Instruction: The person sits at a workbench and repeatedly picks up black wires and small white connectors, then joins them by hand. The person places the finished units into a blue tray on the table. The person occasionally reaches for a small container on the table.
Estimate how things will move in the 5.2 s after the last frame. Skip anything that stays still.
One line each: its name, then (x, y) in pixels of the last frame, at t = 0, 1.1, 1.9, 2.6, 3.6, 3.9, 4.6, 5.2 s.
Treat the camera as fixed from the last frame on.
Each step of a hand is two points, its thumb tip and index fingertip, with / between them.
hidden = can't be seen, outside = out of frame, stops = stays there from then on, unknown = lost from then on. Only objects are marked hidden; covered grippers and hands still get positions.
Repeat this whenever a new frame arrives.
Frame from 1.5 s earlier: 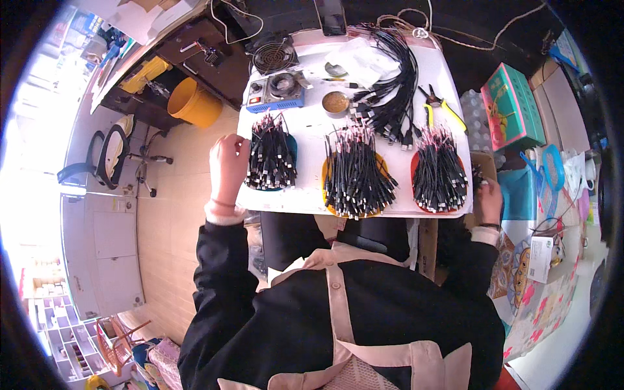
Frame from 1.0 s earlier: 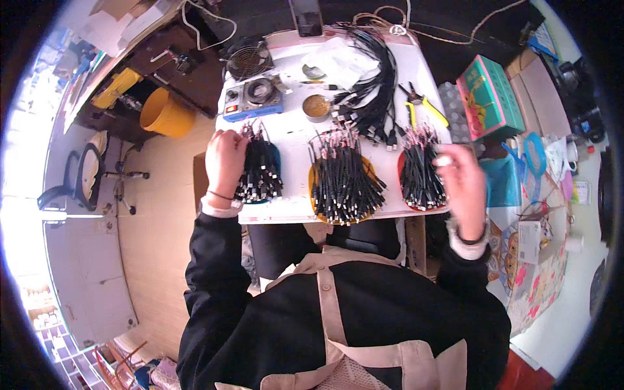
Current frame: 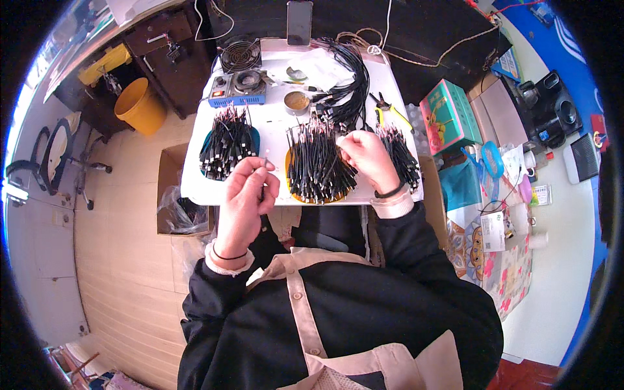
short black connector cable: (263, 185) (313, 206) (321, 223) (326, 227) (326, 208) (326, 209) (323, 229) (326, 228)
short black connector cable: (341, 156) (323, 204) hidden hidden hidden hidden hidden hidden
short black connector cable: hidden hidden hidden hidden (400, 164) (394, 159) (331, 219) hidden
left hand: (262, 166)/(270, 167) (310, 206)/(313, 203) (312, 219)/(322, 222) (318, 225)/(326, 221) (327, 215)/(333, 208) (325, 216)/(332, 211) (327, 206)/(334, 197) (329, 214)/(339, 209)
right hand: (336, 142)/(339, 153) (327, 209)/(326, 202) (332, 217)/(325, 207) (337, 219)/(333, 214) (399, 145)/(403, 147) (392, 143)/(397, 149) (337, 207)/(339, 206) (345, 207)/(340, 201)

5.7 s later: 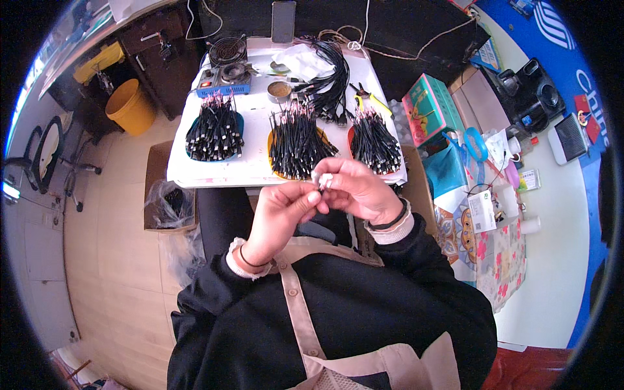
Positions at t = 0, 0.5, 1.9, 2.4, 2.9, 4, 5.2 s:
short black connector cable: (318, 193) (296, 179) (238, 167) (295, 205) (286, 178) (289, 184) (294, 189)
long black USB cable: hidden (346, 85) (263, 225) (291, 187) hidden hidden hidden
left hand: (316, 195)/(324, 196) (293, 184)/(299, 187) (230, 158)/(243, 165) (279, 208)/(290, 217) (279, 173)/(290, 169) (285, 184)/(294, 183) (292, 194)/(298, 187)
right hand: (321, 177)/(314, 177) (345, 84)/(350, 89) (270, 205)/(269, 202) (287, 163)/(277, 162) (289, 166)/(290, 161) (309, 165)/(296, 163) (304, 174)/(290, 174)

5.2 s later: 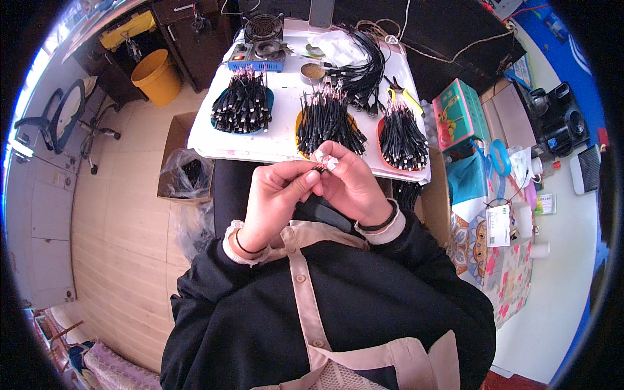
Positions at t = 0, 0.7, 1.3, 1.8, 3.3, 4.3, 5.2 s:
short black connector cable: (319, 171) (317, 171) (315, 176) (312, 179) (318, 192) (312, 206) (310, 213)
left hand: (316, 175)/(324, 169) (316, 176)/(328, 177) (316, 180)/(324, 184) (313, 183)/(317, 189) (309, 200)/(314, 191) (303, 213)/(310, 213) (301, 210)/(309, 208)
right hand: (332, 156)/(317, 155) (322, 160)/(314, 148) (320, 164)/(308, 152) (316, 173)/(330, 176) (331, 193)/(335, 184) (328, 211)/(320, 187) (325, 216)/(321, 202)

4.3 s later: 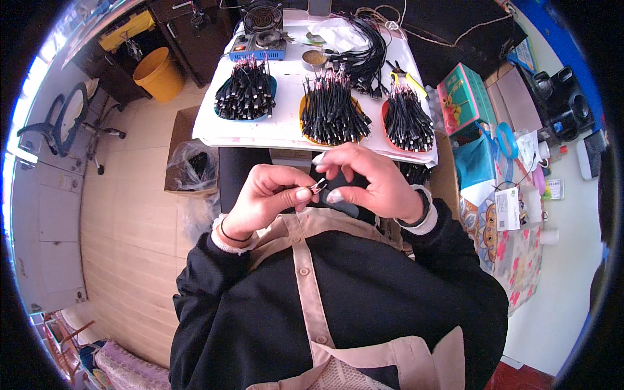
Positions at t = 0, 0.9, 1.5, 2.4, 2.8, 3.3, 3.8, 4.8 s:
short black connector cable: (318, 186) (316, 192) (317, 179) (309, 104) (310, 93) (318, 74) (314, 52) (312, 57)
long black USB cable: hidden hidden hidden hidden hidden hidden (263, 129) (259, 142)
left hand: (309, 193)/(316, 193) (307, 189)/(315, 188) (311, 182)/(317, 181) (301, 104)/(312, 105) (304, 99)/(309, 94) (313, 79)/(316, 70) (314, 54)/(312, 53) (313, 57)/(307, 58)
right hand: (334, 191)/(325, 166) (332, 196)/(327, 180) (334, 185)/(333, 169) (317, 108)/(320, 97) (325, 98)/(325, 80) (349, 77)/(354, 75) (356, 107)/(358, 109) (353, 112)/(357, 115)

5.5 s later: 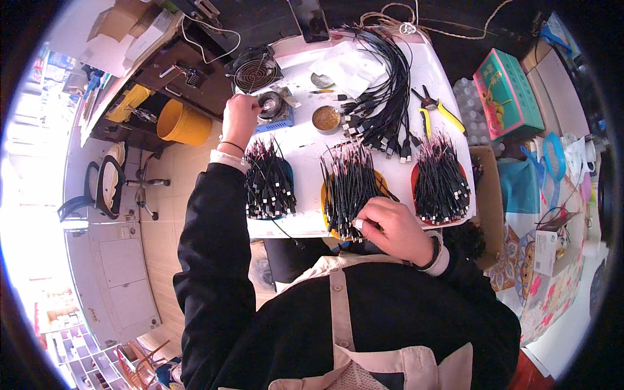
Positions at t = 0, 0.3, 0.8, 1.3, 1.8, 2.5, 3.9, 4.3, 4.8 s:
short black connector cable: (261, 106) (264, 107) (263, 105) (282, 241) (577, 281) hidden hidden hidden hidden
long black USB cable: (284, 232) (283, 233) (281, 232) (290, 272) (512, 290) hidden hidden hidden hidden
short black connector cable: hidden hidden hidden hidden hidden (259, 183) (272, 201) (306, 229) (339, 258)
short black connector cable: hidden hidden hidden hidden hidden hidden (380, 194) (387, 193) (347, 253)
left hand: (260, 109)/(256, 107) (262, 108)/(257, 107) (261, 105)/(258, 102) (274, 236)/(275, 227) (298, 227)/(306, 212) (257, 170)/(251, 172) (275, 212)/(286, 206) (306, 212)/(320, 212) (331, 248)/(339, 240)
right hand: (361, 225)/(365, 221) (360, 223)/(364, 219) (363, 225)/(367, 221) (298, 275)/(289, 248) (560, 290)/(554, 277) (487, 185)/(485, 182) (380, 182)/(391, 185) (382, 181)/(389, 183) (349, 256)/(349, 252)

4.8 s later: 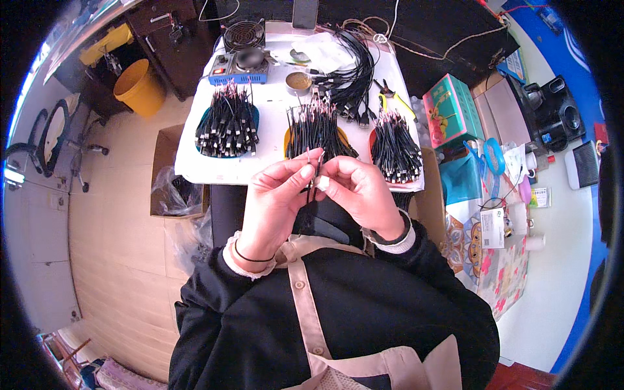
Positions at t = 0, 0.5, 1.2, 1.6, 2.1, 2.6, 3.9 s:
short black connector cable: (310, 180) (322, 187) (326, 214) (324, 206) (325, 187) (322, 190) (320, 181)
short black connector cable: hidden hidden hidden hidden (401, 149) (397, 142) (330, 179)
left hand: (303, 168)/(313, 159) (314, 186)/(320, 178) (318, 215)/(327, 216) (317, 211)/(326, 205) (319, 191)/(325, 189) (319, 194)/(323, 192) (316, 181)/(324, 175)
right hand: (321, 180)/(319, 180) (333, 184)/(331, 174) (335, 203)/(326, 192) (335, 195)/(327, 191) (403, 129)/(406, 130) (397, 126)/(399, 130) (336, 182)/(338, 171)

